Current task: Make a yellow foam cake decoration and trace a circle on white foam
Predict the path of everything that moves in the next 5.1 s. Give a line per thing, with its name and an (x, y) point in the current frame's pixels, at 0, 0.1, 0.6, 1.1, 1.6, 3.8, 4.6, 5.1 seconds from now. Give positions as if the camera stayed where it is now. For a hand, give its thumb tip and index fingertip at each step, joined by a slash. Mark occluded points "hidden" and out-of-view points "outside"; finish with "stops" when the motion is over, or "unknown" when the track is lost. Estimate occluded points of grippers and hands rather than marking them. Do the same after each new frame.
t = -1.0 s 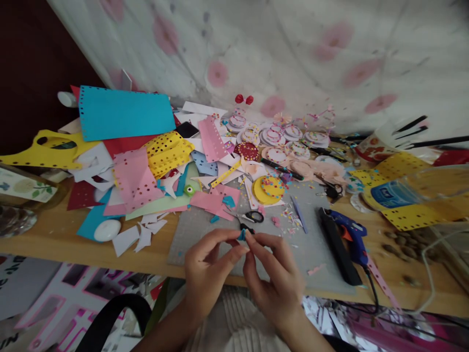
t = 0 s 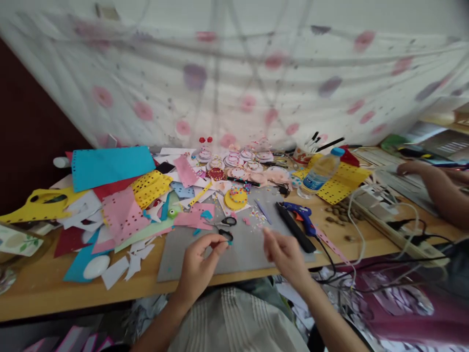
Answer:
small teal foam bow: (229, 243) (226, 238) (226, 203) (224, 205) stops
blue hot glue gun: (302, 215) (302, 215) (301, 212) (310, 197) (261, 202) (265, 204) (264, 204) (277, 204)
left hand: (224, 243)/(226, 243) (222, 237)/(222, 238) (225, 202)/(224, 202) (222, 204)/(223, 204) (223, 207)/(225, 209) stops
right hand: (267, 229)/(270, 250) (282, 219)/(282, 237) (293, 216)/(305, 226) (292, 207)/(305, 210) (254, 210)/(263, 215) (259, 214)/(267, 219) (259, 213)/(265, 218) (269, 213)/(278, 215)

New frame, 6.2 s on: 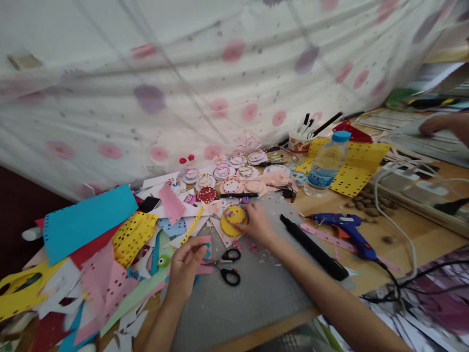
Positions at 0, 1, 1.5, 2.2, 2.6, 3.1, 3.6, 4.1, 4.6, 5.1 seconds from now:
small teal foam bow: (207, 246) (223, 221) (217, 234) (218, 235) (218, 236) (217, 231) (221, 228) stops
decorated yellow foam cake tier: (234, 214) (224, 234) (218, 243) (218, 242) (218, 243) (218, 239) (223, 232) stops
left hand: (206, 248)/(206, 243) (219, 225)/(228, 220) (212, 235)/(218, 231) (211, 235)/(219, 230) (215, 235)/(221, 234) (207, 237)/(218, 224) (213, 254)/(225, 233) (216, 248)/(221, 230) (223, 249)/(224, 228) (221, 247)/(222, 229)
right hand: (236, 224)/(240, 209) (221, 240)/(227, 225) (218, 257)/(222, 231) (219, 259)/(223, 232) (219, 261)/(223, 232) (219, 255)/(225, 230) (221, 249)/(227, 225) (220, 250)/(228, 225) (220, 256)/(229, 225) (220, 255)/(228, 224)

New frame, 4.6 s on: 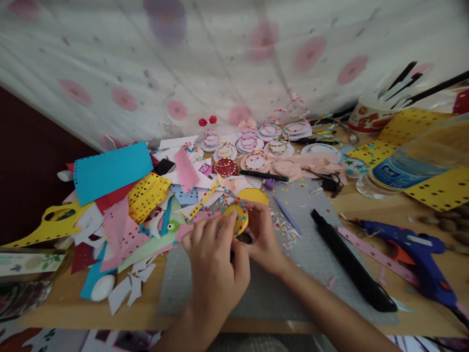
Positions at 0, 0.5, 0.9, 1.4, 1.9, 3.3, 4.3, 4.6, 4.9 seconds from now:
small teal foam bow: (237, 217) (235, 215) (235, 215) (235, 216) (232, 217) (230, 225) (250, 202) (250, 199) (257, 195)
decorated yellow foam cake tier: (236, 219) (235, 219) (235, 220) (235, 220) (233, 219) (225, 235) (249, 206) (249, 201) (253, 197)
left hand: (233, 238)/(239, 213) (231, 236)/(236, 214) (229, 233)/(234, 215) (230, 231)/(235, 214) (239, 239)/(242, 214) (213, 244)/(227, 214) (217, 204)/(220, 206) (230, 201)/(228, 203) (240, 195)/(240, 196)
right hand: (228, 243)/(245, 210) (228, 241)/(244, 209) (228, 242)/(243, 210) (227, 248)/(244, 210) (226, 248)/(242, 208) (223, 251)/(232, 217) (250, 214)/(258, 194) (245, 212)/(254, 195) (252, 205)/(259, 191)

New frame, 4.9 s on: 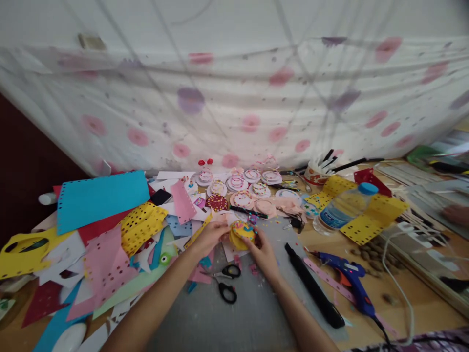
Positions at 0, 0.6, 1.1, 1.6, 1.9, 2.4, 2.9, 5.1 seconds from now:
small teal foam bow: (247, 229) (266, 223) hidden hidden hidden hidden hidden hidden
decorated yellow foam cake tier: (244, 231) (261, 224) (244, 242) (304, 234) (238, 247) (248, 228) (236, 233) (246, 239)
plain yellow round foam base: (239, 239) (221, 220) (218, 215) (170, 236) (220, 237) (246, 235) (245, 229) (241, 238)
pile of colored foam sheets: (104, 229) (104, 229) (104, 229) (104, 229) (104, 229) (104, 229) (104, 229) (109, 241)
left hand: (236, 229)/(235, 229) (215, 224)/(217, 214) (216, 226)/(216, 215) (163, 243)/(164, 234) (211, 241)/(213, 235) (143, 253)/(142, 265) (156, 274)/(158, 268) unknown
right hand: (244, 238)/(248, 226) (266, 232)/(265, 221) (256, 248)/(239, 234) (312, 240)/(298, 233) (243, 257)/(240, 234) (252, 236)/(252, 225) (232, 244)/(239, 226) (69, 315)/(57, 311)

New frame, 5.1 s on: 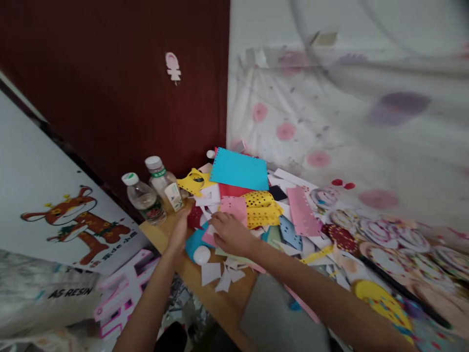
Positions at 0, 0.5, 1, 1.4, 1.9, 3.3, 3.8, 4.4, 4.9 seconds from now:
decorated yellow foam cake tier: (388, 311) (388, 311) (388, 311) (388, 311) (388, 311) (388, 311) (388, 311) (395, 304) outside
black-handled scissors: (351, 332) (351, 332) (351, 332) (351, 332) (351, 332) (351, 332) (351, 332) (328, 296) (332, 304)
pile of colored foam sheets: (236, 198) (231, 197) (242, 193) (242, 192) (243, 184) (249, 195) stops
right hand: (218, 235)/(211, 226) (194, 225)/(208, 197) (217, 206)/(219, 199) (225, 202)/(221, 190) (230, 188)/(227, 179) (284, 270)/(278, 253) outside (386, 308)/(420, 294) outside/(404, 346)

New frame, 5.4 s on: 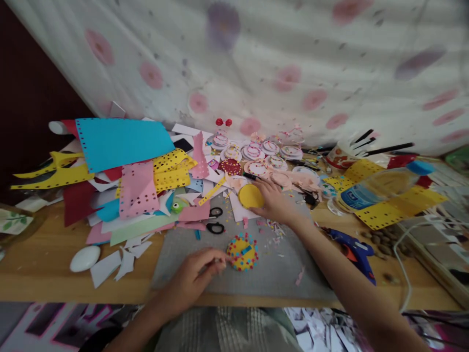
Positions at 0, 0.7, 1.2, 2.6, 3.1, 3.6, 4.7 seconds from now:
blue hot glue gun: (355, 249) (355, 249) (355, 249) hidden (391, 252) (374, 254) (277, 248)
decorated yellow foam cake tier: (241, 253) (253, 219) (246, 193) stops
plain yellow round foam base: (251, 197) (308, 214) (232, 264) (238, 254) (238, 247) stops
left hand: (223, 258)/(226, 267) (249, 205)/(248, 211) (255, 175)/(253, 180) (239, 268)/(247, 266) (237, 254)/(244, 251) (232, 248)/(237, 240) (218, 269)/(227, 259)
right hand: (251, 209)/(252, 186) (298, 230)/(320, 193) (230, 286)/(238, 244) unknown

